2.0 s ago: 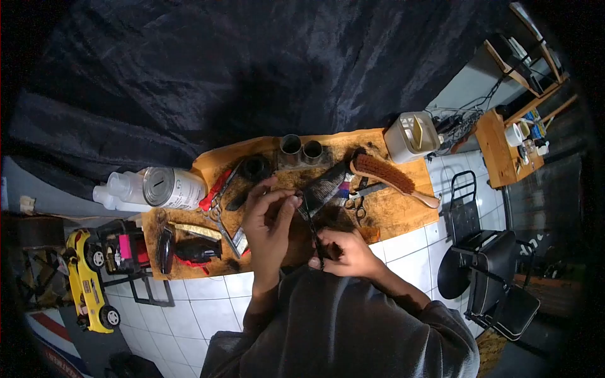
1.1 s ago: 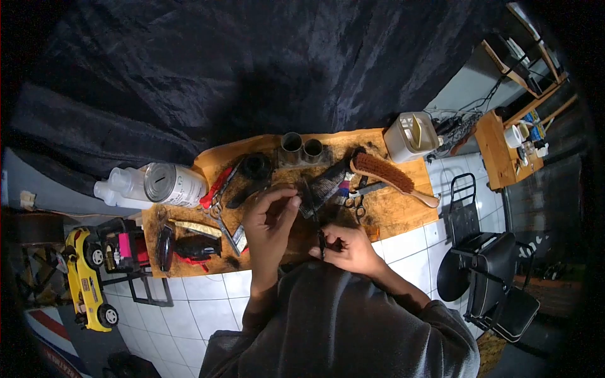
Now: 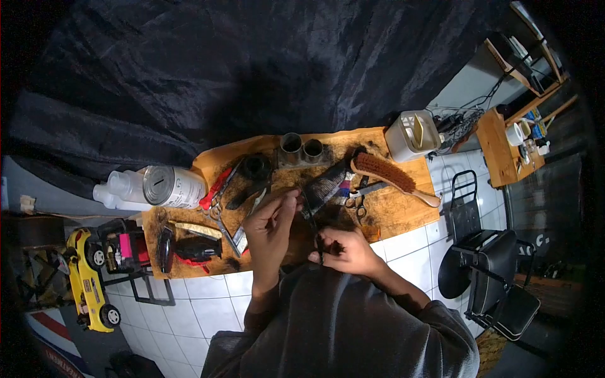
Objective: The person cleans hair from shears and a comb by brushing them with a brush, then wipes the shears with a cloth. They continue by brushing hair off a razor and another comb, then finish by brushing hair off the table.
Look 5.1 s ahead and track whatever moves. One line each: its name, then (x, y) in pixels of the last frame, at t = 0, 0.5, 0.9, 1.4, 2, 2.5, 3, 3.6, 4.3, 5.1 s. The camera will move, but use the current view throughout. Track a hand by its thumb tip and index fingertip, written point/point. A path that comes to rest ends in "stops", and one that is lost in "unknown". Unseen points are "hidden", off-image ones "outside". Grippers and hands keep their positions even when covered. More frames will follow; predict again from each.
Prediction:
black hair shears: (314, 225) (323, 216) (326, 217) (316, 213) (316, 213) (315, 213) (320, 211) (327, 219) (378, 234) (405, 194)
left hand: (291, 200)/(294, 192) (278, 197)/(286, 177) (227, 204)/(264, 163) (199, 243)/(232, 166) (222, 246)/(252, 168) (221, 251)/(252, 170) (217, 220)/(240, 171) (279, 209)/(275, 195) (383, 245)/(387, 231) (411, 198)/(409, 194)
right hand: (314, 260)/(323, 242) (317, 245)/(329, 238) (319, 251)/(325, 219) (326, 238)/(336, 207) (330, 235)/(335, 208) (330, 234)/(334, 212) (327, 232)/(338, 209) (330, 244)/(341, 213) (374, 263)/(394, 233) (413, 195)/(414, 176)

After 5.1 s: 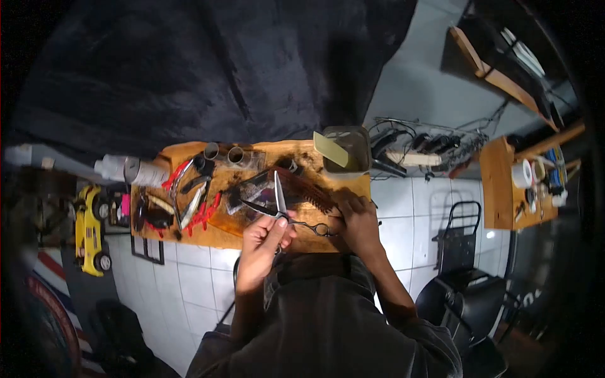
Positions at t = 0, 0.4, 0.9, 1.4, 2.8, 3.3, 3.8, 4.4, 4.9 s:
black hair shears: (283, 215) (283, 233) (274, 244) (219, 231) (242, 199) (231, 192) (236, 191) (228, 186) (241, 189)
wooden brush with brown bristles: (314, 194) (324, 194) (287, 218) (243, 201) (323, 210) (311, 190) (308, 189) (308, 193) (320, 189)
left hand: (285, 221)/(294, 216) (280, 239)/(293, 236) (270, 247)/(280, 239) (213, 236)/(226, 235) (244, 212)/(228, 188) (231, 206)/(218, 188) (233, 203)/(224, 182) (231, 195)/(225, 170) (245, 198)/(243, 181)
right hand: (336, 217)/(339, 197) (352, 219)/(350, 201) (317, 233)/(305, 209) (256, 229)/(253, 202) (306, 258)/(328, 231) (308, 229)/(320, 204) (303, 225)/(321, 205) (312, 229)/(326, 213) (330, 233)/(324, 210)

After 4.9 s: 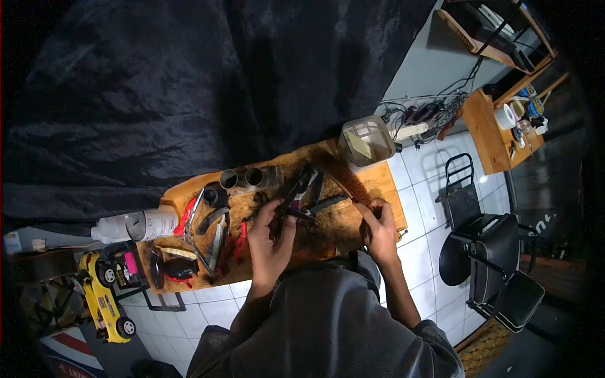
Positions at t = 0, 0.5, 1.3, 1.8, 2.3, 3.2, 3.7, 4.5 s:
black hair shears: (283, 210) (288, 208) (297, 215) (306, 205) (299, 212) (294, 228) (300, 217) (300, 229)
left hand: (291, 217)/(282, 200) (285, 210)/(299, 209) (300, 219)/(302, 209) (235, 221)/(260, 183) (268, 213)/(266, 195) (258, 217)/(263, 208) (245, 214)/(252, 200) (258, 217)/(260, 211)
right hand: (370, 225)/(360, 205) (341, 239)/(344, 223) (312, 240)/(312, 205) (325, 229)/(325, 204) (316, 236)/(323, 208) (314, 253)/(312, 223) (325, 239)/(325, 217) (322, 250)/(321, 221)

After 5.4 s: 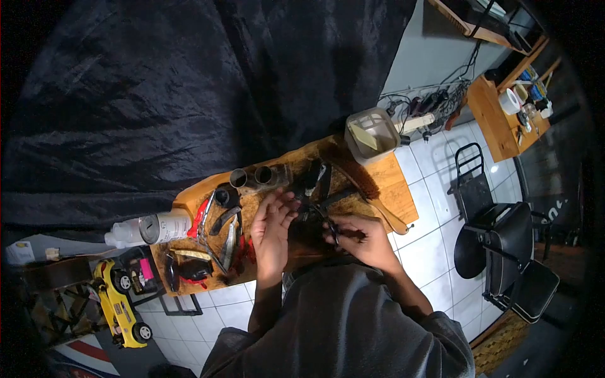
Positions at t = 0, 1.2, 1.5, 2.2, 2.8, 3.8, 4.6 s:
black hair shears: (320, 214) (340, 231) (339, 231) (405, 191) (392, 112) (385, 116) (385, 116)
left hand: (273, 207)/(279, 189) (284, 206)/(292, 205) (320, 222)/(331, 217) (394, 183)/(402, 183) (373, 159)/(353, 140) (374, 156)/(354, 130) (369, 143)/(356, 122)
right hand: (334, 244)/(331, 218) (357, 266)/(320, 250) (351, 266)/(325, 251) (421, 205)/(418, 182) (398, 116)/(400, 95) (393, 121)/(391, 92) (389, 120)/(390, 90)

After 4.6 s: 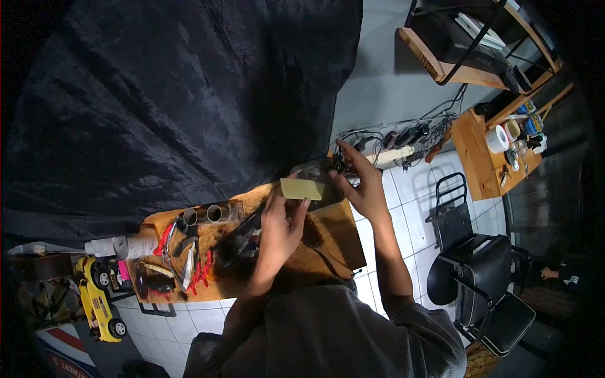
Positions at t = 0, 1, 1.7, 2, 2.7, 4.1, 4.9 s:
wooden brush with brown bristles: (315, 235) (312, 231) (286, 238) (292, 242) (282, 240) (269, 232) (263, 233)
dark folding razor: (283, 238) (283, 238) (283, 238) (277, 239) (247, 245) (236, 252) (246, 278)
left hand: (306, 201)/(295, 178) (286, 270)/(280, 259) (256, 258)/(251, 244) (258, 253)/(255, 248) (228, 266)/(230, 260) (214, 274)/(215, 268) (218, 287)/(219, 281)
right hand: (335, 174)/(341, 142) (324, 256)/(330, 240) (300, 271)/(307, 259) (306, 276)/(315, 263) (284, 284)/(292, 276) (284, 259)/(291, 267) (259, 277)/(263, 264)

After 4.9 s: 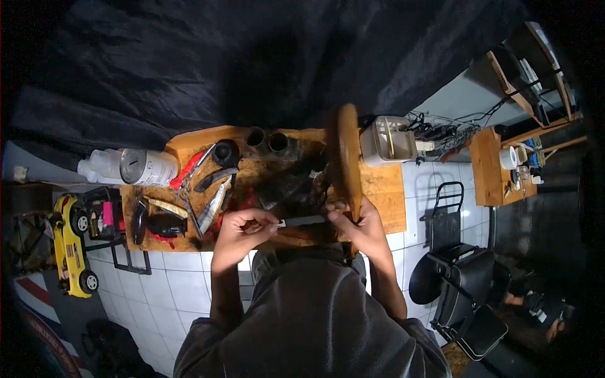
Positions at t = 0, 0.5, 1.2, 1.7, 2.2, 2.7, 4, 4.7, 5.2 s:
wooden brush with brown bristles: (348, 168) (347, 163) (347, 179) (337, 179) (326, 192) (311, 204) (351, 172) (340, 173) (334, 174)
dark folding razor: (302, 221) (291, 203) (309, 223) (306, 225) (297, 226) (289, 233) (294, 209) (301, 210) (303, 207)
left hand: (273, 227)/(275, 219) (298, 221)/(303, 199) (298, 237)/(311, 222) (292, 238)/(306, 226) (288, 230)/(301, 222) (285, 223)/(298, 216) (286, 216)/(298, 207) (292, 224)/(303, 205) (296, 227)/(303, 212)
right hand: (331, 217)/(337, 204) (320, 215)/(331, 212) (354, 210)/(366, 190) (351, 212)/(362, 191) (343, 222)/(352, 199) (334, 232)/(338, 216) (361, 201)/(373, 186) (350, 206)/(363, 187) (349, 206)/(358, 190)

